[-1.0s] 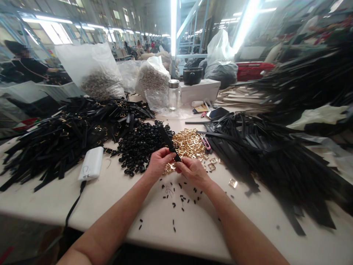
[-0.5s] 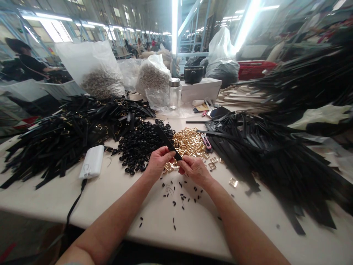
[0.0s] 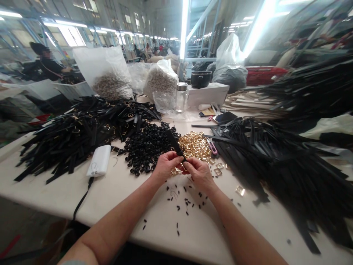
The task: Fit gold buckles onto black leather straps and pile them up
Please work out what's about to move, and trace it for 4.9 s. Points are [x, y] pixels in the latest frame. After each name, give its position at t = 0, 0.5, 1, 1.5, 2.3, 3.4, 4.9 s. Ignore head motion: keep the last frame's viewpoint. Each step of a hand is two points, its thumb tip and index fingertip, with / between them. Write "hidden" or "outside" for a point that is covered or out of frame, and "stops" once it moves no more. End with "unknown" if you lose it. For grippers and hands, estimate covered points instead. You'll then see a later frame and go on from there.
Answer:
black leather strap with gold buckle: [179, 150] [184, 143] [182, 143] [181, 147] [180, 151] [177, 152] [175, 154]
small black keeper loop: hidden hidden [162, 158] [179, 157] [184, 160] [181, 159] [184, 159]
left hand: [185, 157]/[181, 159] [162, 148]/[162, 149] [163, 158]/[165, 158] [181, 157]/[177, 159] [184, 164]/[181, 160] [179, 156]/[175, 157] [183, 161]/[181, 156]
right hand: [183, 162]/[183, 164] [189, 158]/[190, 161] [188, 159]/[188, 162] [186, 160]/[185, 163] [184, 164]/[184, 168] [186, 164]/[187, 171] [186, 161]/[187, 166]

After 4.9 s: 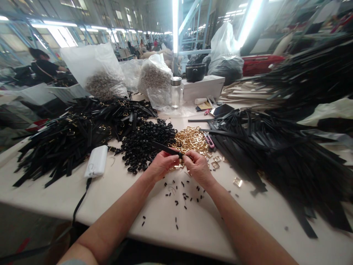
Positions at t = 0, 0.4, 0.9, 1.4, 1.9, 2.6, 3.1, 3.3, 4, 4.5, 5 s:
black leather strap with gold buckle: [170, 150] [168, 151] [134, 123] hidden hidden hidden hidden hidden hidden hidden hidden
black leather strap: hidden hidden hidden hidden hidden [183, 155] [188, 158] [190, 160] [187, 156] [187, 154] [194, 149]
left hand: [178, 156]/[177, 152] [181, 156]/[182, 155] [144, 124]/[144, 126] [129, 119]/[126, 118] [182, 159]/[183, 151] [180, 154]/[178, 151] [179, 154]/[178, 152] [184, 159]/[185, 158] [180, 152]/[177, 156] [176, 148]/[176, 155] [180, 144]/[182, 147]

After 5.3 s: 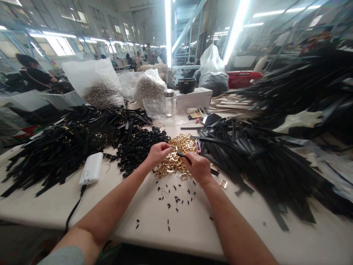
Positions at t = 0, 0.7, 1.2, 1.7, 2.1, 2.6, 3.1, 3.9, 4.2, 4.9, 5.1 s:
black leather strap: [185, 157] [184, 157] [179, 162] [181, 164] [181, 164] [183, 165] [186, 155] [184, 156] [184, 155] [177, 160] [179, 160]
small black keeper loop: [170, 149] [172, 157] [174, 159] hidden hidden hidden hidden hidden hidden hidden hidden
left hand: [173, 149]/[172, 151] [172, 154]/[170, 157] [174, 159]/[171, 157] [177, 163]/[174, 162] [177, 162]/[176, 163] [175, 160]/[171, 161] [170, 168]/[170, 164] [172, 166]/[173, 169] [168, 155]/[167, 154] [174, 159]/[173, 159] [175, 161]/[174, 164]
right hand: [183, 157]/[184, 159] [182, 158]/[182, 159] [177, 162]/[180, 165] [176, 165]/[176, 153] [175, 166]/[174, 156] [180, 164]/[183, 167] [187, 156]/[186, 157] [185, 157]/[185, 159] [185, 157]/[185, 159] [172, 163]/[173, 160] [175, 161]/[175, 162]

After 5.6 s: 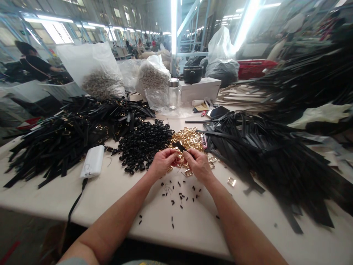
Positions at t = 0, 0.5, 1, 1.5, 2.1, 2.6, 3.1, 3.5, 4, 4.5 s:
black leather strap: [183, 149] [185, 167] [187, 168] [185, 162] [179, 155] stops
left hand: [180, 154]/[179, 155] [170, 145]/[173, 145] [168, 146]/[174, 148] [176, 150]/[179, 146] [179, 157]/[179, 151] [175, 153]/[175, 149] [175, 152]/[173, 149] [175, 153]/[174, 151] [177, 155]/[174, 152] [174, 152]/[171, 150]
right hand: [183, 153]/[184, 160] [179, 156]/[180, 165] [181, 154]/[180, 162] [181, 153]/[184, 163] [182, 158]/[183, 164] [181, 161]/[179, 165] [183, 159]/[184, 166] [183, 160]/[185, 168] [183, 161]/[184, 168] [182, 160]/[181, 166]

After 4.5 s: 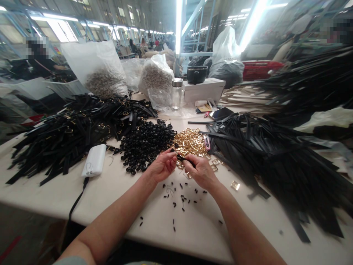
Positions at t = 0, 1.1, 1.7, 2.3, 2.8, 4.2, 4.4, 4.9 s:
black leather strap: [181, 158] [180, 155] [180, 156] [177, 153] [177, 153] [187, 166] [185, 168] [187, 162]
left hand: [177, 153]/[173, 151] [184, 158]/[180, 157] [179, 154]/[176, 154] [181, 155]/[180, 154] [182, 157]/[180, 157] [184, 164]/[182, 160] [183, 166]/[180, 163] [183, 163]/[183, 160]
right hand: [185, 162]/[184, 168] [182, 160]/[183, 168] [186, 160]/[185, 166] [186, 158]/[186, 164] [183, 159]/[183, 164] [182, 165]/[184, 170] [182, 166]/[184, 171] [189, 158]/[191, 161]

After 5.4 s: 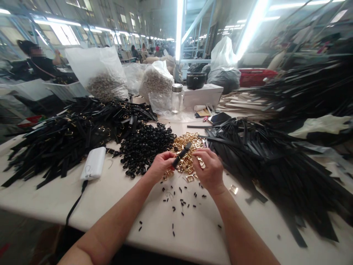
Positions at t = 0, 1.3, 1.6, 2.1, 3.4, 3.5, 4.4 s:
black leather strap: [181, 155] [188, 142] [185, 144] [182, 146] [178, 155] [177, 155] [177, 152]
gold buckle: [175, 163] [190, 158] [187, 159] hidden hidden hidden hidden
small black keeper loop: hidden hidden hidden [162, 152] [180, 162] stops
left hand: [179, 159]/[177, 160] [165, 147]/[165, 146] [158, 152]/[162, 151] [162, 152]/[163, 153] [179, 163]/[178, 160] [179, 164]/[178, 160] [179, 159]/[177, 158]
right hand: [193, 157]/[191, 156] [189, 155]/[188, 159] [186, 158]/[186, 162] [183, 159]/[183, 164] [181, 166]/[181, 170] stops

